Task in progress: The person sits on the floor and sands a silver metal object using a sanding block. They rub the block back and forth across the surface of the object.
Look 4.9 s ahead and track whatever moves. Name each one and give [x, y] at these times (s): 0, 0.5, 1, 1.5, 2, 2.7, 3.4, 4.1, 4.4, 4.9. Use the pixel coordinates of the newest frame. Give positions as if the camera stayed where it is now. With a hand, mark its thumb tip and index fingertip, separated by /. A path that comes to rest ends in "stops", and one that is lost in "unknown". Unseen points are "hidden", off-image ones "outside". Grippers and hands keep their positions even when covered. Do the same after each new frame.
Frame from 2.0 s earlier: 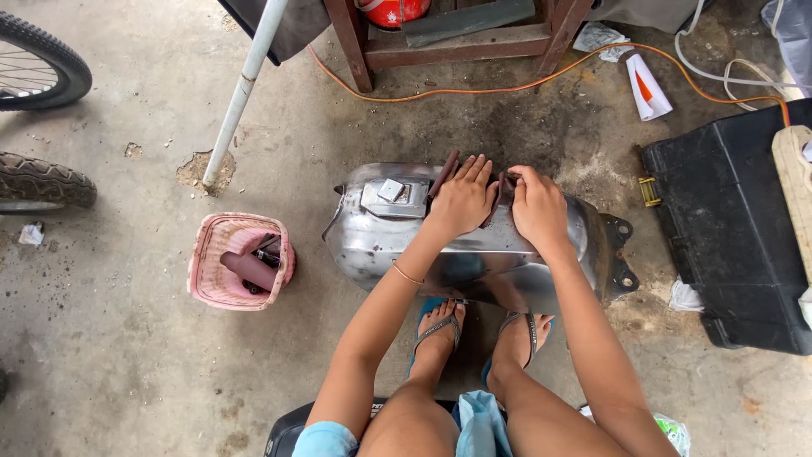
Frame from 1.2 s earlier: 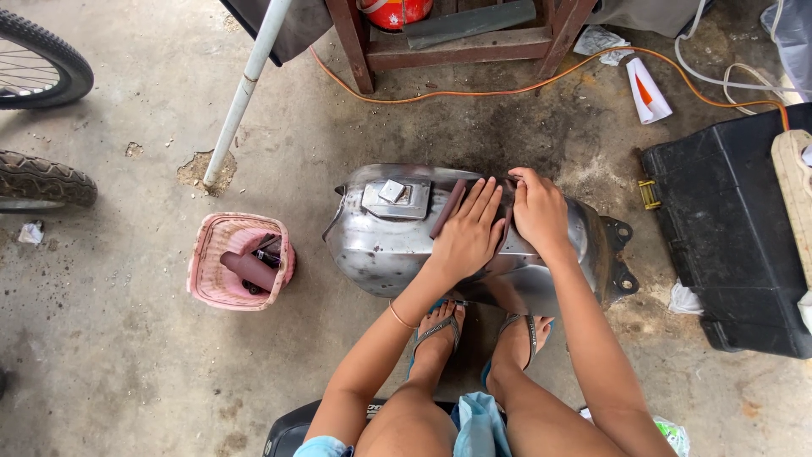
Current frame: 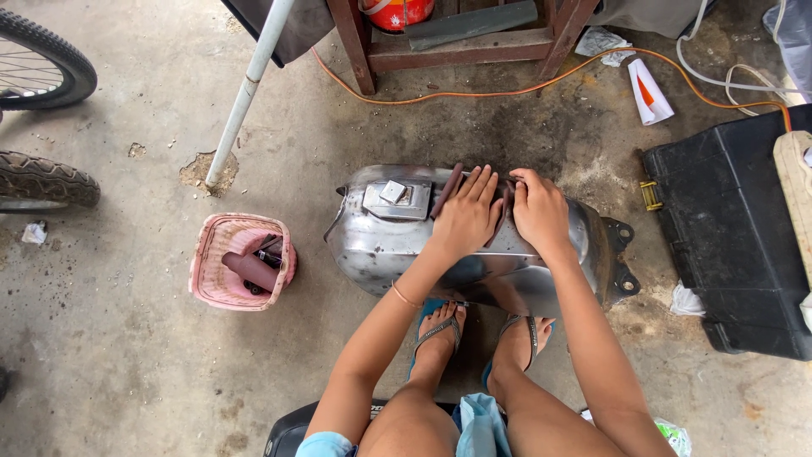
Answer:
maroon sandpaper sheet: [468, 201] [468, 196] [470, 222] [461, 199] [467, 229] [472, 203] [473, 208] [470, 223] [469, 215] [472, 199]
left hand: [500, 200]/[495, 174] [499, 192]/[491, 168] [503, 227]/[500, 192] [491, 195]/[483, 170] [499, 233]/[497, 199] [504, 203]/[497, 176] [504, 213]/[501, 182] [501, 226]/[497, 192] [500, 218]/[496, 187] [501, 196]/[493, 172]

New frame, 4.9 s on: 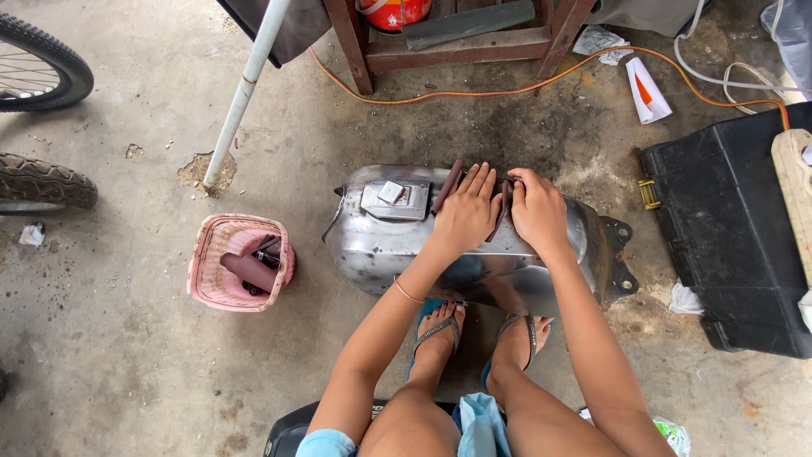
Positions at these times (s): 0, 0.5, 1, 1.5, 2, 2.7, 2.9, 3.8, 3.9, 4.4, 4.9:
maroon sandpaper sheet: [471, 199] [471, 212] [470, 192] [471, 221] [468, 195] [467, 209] [465, 204] stops
long white pole: [244, 90] [244, 90] [244, 90] [244, 90] [244, 90] [244, 90] [244, 90] [244, 90] [244, 90] [260, 71] [261, 75]
left hand: [500, 196]/[492, 172] [503, 215]/[498, 185] [500, 185]/[491, 166] [504, 227]/[499, 193] [497, 189]/[489, 168] [498, 210]/[491, 182] [495, 200]/[488, 176] [399, 134]/[411, 117] [338, 98]/[305, 60] [280, 86]/[267, 59] [274, 77]/[267, 64]
right hand: [519, 186]/[511, 178] [520, 186]/[512, 178] [521, 186]/[513, 178] [521, 187]/[512, 179] [522, 187]/[512, 179] [522, 186]/[512, 179] [523, 186]/[513, 179] [474, 206]/[467, 190] stops

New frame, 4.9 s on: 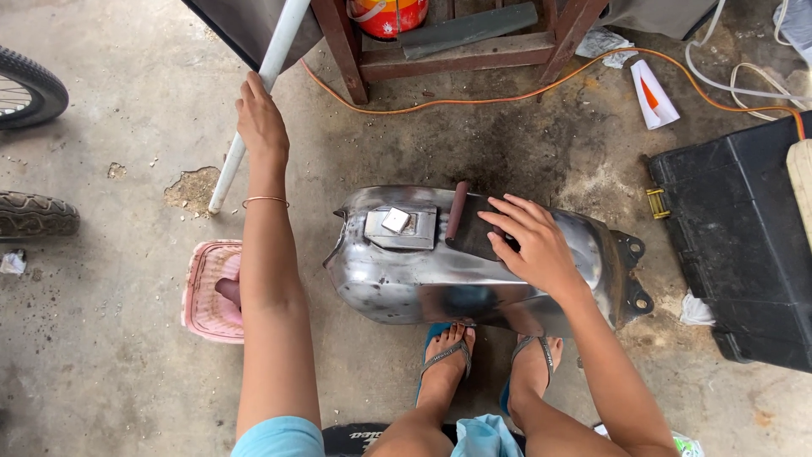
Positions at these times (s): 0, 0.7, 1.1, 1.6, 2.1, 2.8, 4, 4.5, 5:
long white pole: [255, 104] [234, 118] [236, 117] [242, 128] stops
left hand: [265, 94]/[257, 81] [243, 122]/[225, 102] [257, 125]/[229, 107] [379, 128]/[354, 89] [524, 217]/[523, 187] [493, 214]/[491, 192] [505, 225]/[491, 196] [507, 225]/[497, 196] [505, 213]/[494, 187]
right hand: [492, 236]/[484, 214] [492, 236]/[482, 217] [491, 238]/[483, 220] [493, 238]/[485, 219] [500, 237]/[496, 213] [497, 244]/[507, 234] [513, 238]/[510, 229] [520, 222]/[509, 217] [526, 216]/[518, 205]

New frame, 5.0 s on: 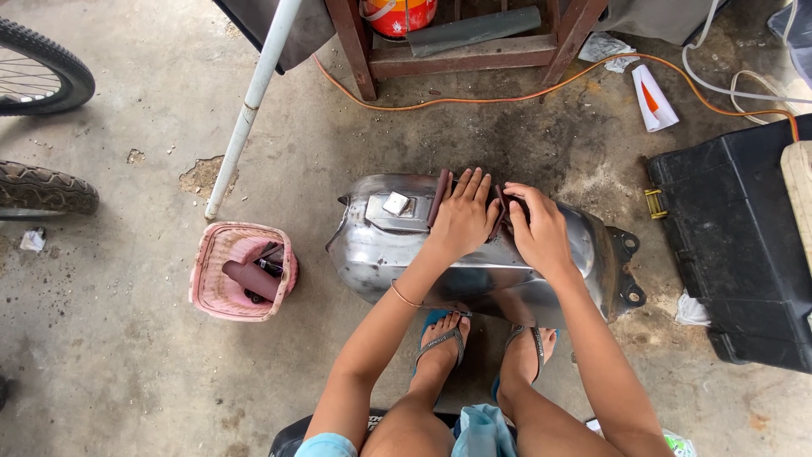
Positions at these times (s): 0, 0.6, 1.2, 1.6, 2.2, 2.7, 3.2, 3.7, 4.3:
maroon sandpaper sheet: [466, 206] [468, 219] [466, 214] [465, 228] [464, 200] [474, 236] [482, 198] [479, 240] [476, 199]
left hand: [497, 201]/[488, 177] [504, 213]/[497, 186] [499, 208]/[491, 182] [501, 225]/[494, 192] [498, 193]/[488, 171] [509, 231]/[502, 199] [515, 194]/[505, 178] [516, 238]/[512, 204] [507, 193]/[496, 176]
right hand: [515, 202]/[507, 191] [527, 199]/[512, 188] [528, 201]/[514, 185] [526, 200]/[512, 185] [527, 201]/[512, 187] [534, 201]/[519, 184] stops

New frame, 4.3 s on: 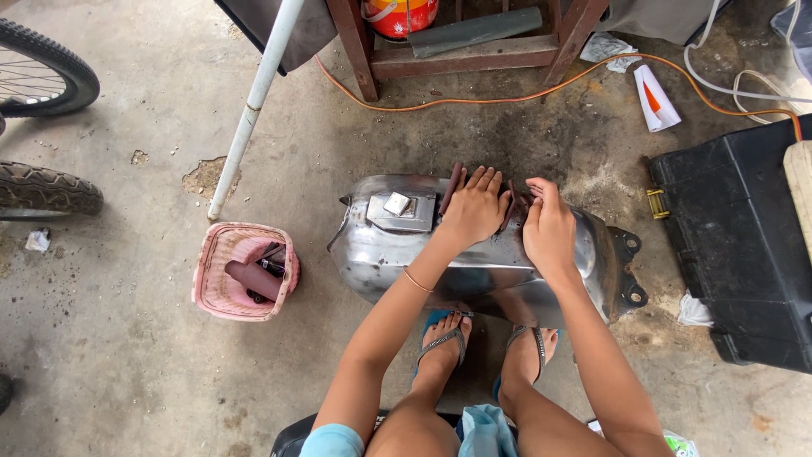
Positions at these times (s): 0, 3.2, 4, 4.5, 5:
maroon sandpaper sheet: [478, 199] [457, 192] [463, 202] [465, 213] [468, 193]
left hand: [509, 193]/[498, 176] [486, 181]/[475, 157] [496, 193]/[486, 170] [497, 208]/[487, 180] [498, 186]/[487, 169]

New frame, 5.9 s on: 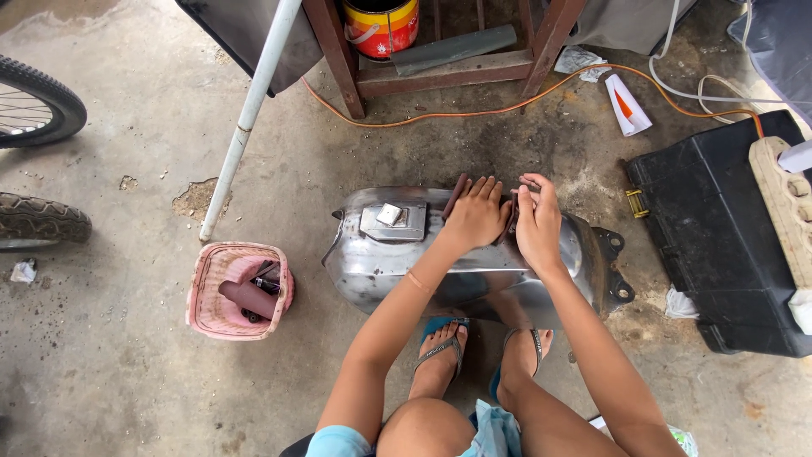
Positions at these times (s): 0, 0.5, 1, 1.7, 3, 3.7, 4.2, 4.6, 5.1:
maroon sandpaper sheet: [478, 208] [481, 232] [476, 212] [478, 246] [482, 245] [473, 213] [475, 240] [475, 201] [474, 233]
left hand: [509, 204]/[499, 185] [515, 231]/[507, 200] [507, 205]/[494, 185] [511, 239]/[500, 206] [517, 241]/[507, 208] [503, 204]/[488, 183] [509, 234]/[498, 203] [504, 193]/[489, 182] [507, 229]/[496, 198]

